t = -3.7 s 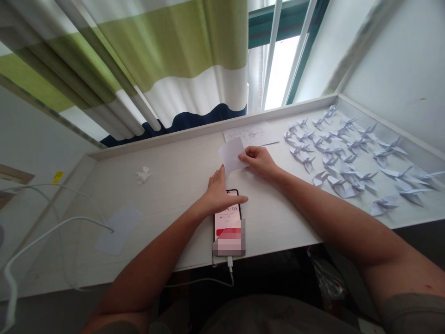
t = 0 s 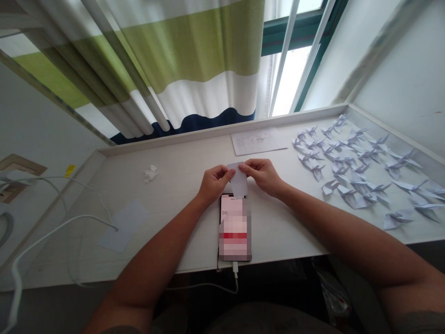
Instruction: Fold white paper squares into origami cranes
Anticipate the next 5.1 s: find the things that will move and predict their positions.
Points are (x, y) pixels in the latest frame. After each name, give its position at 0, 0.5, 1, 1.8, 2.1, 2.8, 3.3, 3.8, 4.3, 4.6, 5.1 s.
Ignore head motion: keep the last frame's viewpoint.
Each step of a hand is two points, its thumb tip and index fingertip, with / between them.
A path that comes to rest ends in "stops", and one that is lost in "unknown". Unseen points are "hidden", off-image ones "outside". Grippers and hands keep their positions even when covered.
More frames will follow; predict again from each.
white paper square: (237, 180) (238, 180) (236, 175) (230, 172) (228, 170) (230, 170) (234, 172) (234, 166) (236, 174) (239, 182) (243, 183)
left hand: (237, 171)/(229, 179) (240, 174)/(233, 181) (238, 172)/(234, 180) (233, 167)/(225, 181) (229, 163)/(221, 180) (240, 170)/(229, 180) (232, 165)/(229, 175) (234, 168)/(228, 166) (226, 169)/(228, 172) (239, 181)/(234, 170) (239, 173)/(233, 180)
right hand: (238, 166)/(240, 173) (241, 162)/(243, 174) (239, 164)/(244, 178) (234, 175)/(241, 189) (233, 176)/(244, 191) (230, 180)/(240, 177) (238, 172)/(239, 174) (243, 163)/(245, 166) (244, 162)/(249, 168) (235, 177)/(235, 177) (238, 169)/(239, 174)

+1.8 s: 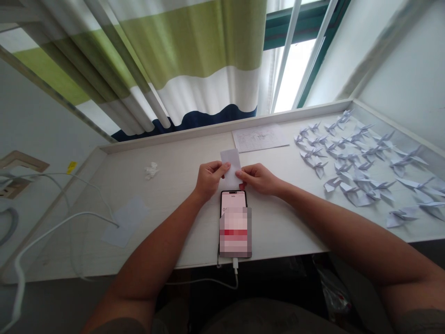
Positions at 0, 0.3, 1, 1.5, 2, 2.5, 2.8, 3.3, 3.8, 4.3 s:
white paper square: (231, 169) (228, 167) (231, 167) (235, 169) (235, 163) (237, 171) (239, 179) stops
left hand: (233, 163)/(225, 178) (229, 160)/(222, 176) (240, 166)/(230, 177) (232, 162)/(229, 172) (234, 165)/(228, 163) (227, 166)/(228, 168) (239, 177)/(234, 167) (239, 170)/(234, 177) (240, 168)/(237, 177) (239, 164)/(232, 180)
right hand: (235, 171)/(241, 186) (233, 173)/(245, 188) (231, 177)/(240, 174) (239, 169)/(240, 171) (243, 159)/(246, 162) (244, 158)/(250, 165) (236, 174)/(236, 174) (238, 166)/(239, 171) (238, 165)/(242, 171) (239, 163)/(244, 170)

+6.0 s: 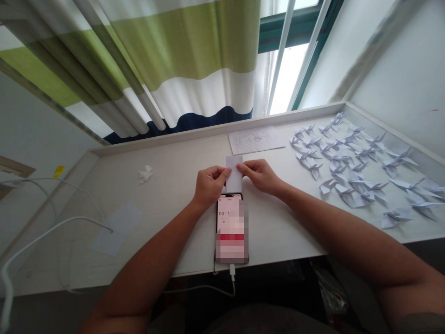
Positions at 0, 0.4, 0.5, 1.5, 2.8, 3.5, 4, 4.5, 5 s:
left hand: (233, 169)/(231, 175) (232, 167)/(229, 175) (231, 166)/(228, 176) (231, 164)/(227, 170) (234, 170)/(230, 176) (234, 169)/(233, 173) (234, 167)/(230, 172) (224, 160)/(218, 169) (231, 169)/(226, 166)
right hand: (236, 165)/(239, 179) (232, 171)/(241, 185) (232, 173)/(243, 187) (231, 174)/(239, 183) (235, 170)/(235, 186) (238, 159)/(249, 173) (224, 179)/(232, 174) (240, 167)/(238, 173) (237, 166)/(237, 168)

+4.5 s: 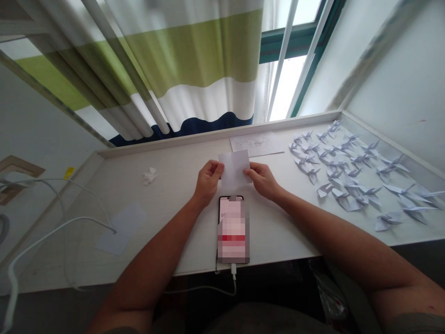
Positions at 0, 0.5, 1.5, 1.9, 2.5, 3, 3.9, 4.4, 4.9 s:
white paper square: (234, 169) (233, 171) (234, 170) (236, 174) (239, 172) (240, 176) (244, 177) stops
left hand: (227, 164)/(221, 172) (234, 173)/(228, 170) (232, 170)/(226, 173) (222, 171)/(227, 168) (239, 176)/(233, 170) (237, 180)/(236, 180) (237, 177)/(236, 186) (239, 180)/(240, 184) (241, 181)/(237, 188)
right hand: (242, 170)/(239, 176) (239, 170)/(239, 171) (242, 166)/(241, 167) (246, 163)/(245, 165) (238, 171)/(240, 171) (238, 168)/(238, 174) (244, 161)/(244, 169) (238, 171)/(240, 172) (242, 163)/(242, 173)

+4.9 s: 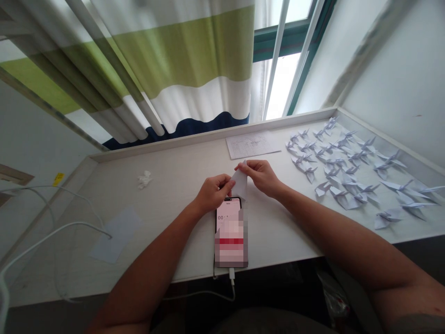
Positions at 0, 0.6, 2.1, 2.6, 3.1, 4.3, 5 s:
white paper square: (240, 180) (239, 180) (241, 178) (240, 180) (237, 178) (230, 171) (226, 167)
left hand: (237, 182)/(234, 189) (237, 183)/(232, 190) (237, 179)/(237, 183) (239, 179)/(237, 182) (236, 177)/(235, 181) (230, 170)/(228, 176) (225, 167)/(224, 173)
right hand: (237, 164)/(238, 175) (253, 147)/(246, 160) (237, 168)/(238, 169) (240, 162)/(237, 173) (241, 161)/(240, 176) (232, 176)/(237, 187) (231, 177)/(235, 186)

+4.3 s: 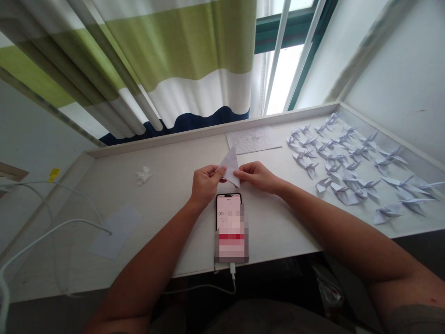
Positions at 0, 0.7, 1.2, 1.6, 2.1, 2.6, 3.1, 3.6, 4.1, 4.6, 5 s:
white paper square: (230, 167) (226, 162) (221, 158) (224, 168) (230, 171) (231, 174) (227, 170) (228, 170) (228, 169) (227, 164) (230, 167)
left hand: (231, 166)/(229, 172) (225, 162)/(224, 169) (220, 160)/(217, 166) (224, 162)/(218, 165) (229, 167)/(227, 167) (228, 166)/(228, 166) (221, 165)/(215, 168) (221, 163)/(217, 166) (228, 166)/(219, 168) (229, 168)/(217, 154) (233, 173)/(226, 166)
right hand: (232, 172)/(238, 183) (232, 173)/(235, 182) (232, 171)/(240, 182) (233, 177)/(238, 185) (239, 166)/(230, 179) (232, 172)/(230, 177) (239, 164)/(241, 154) (240, 161)/(241, 148) (235, 164)/(238, 154) (235, 167)/(234, 163) (235, 170)/(235, 166)

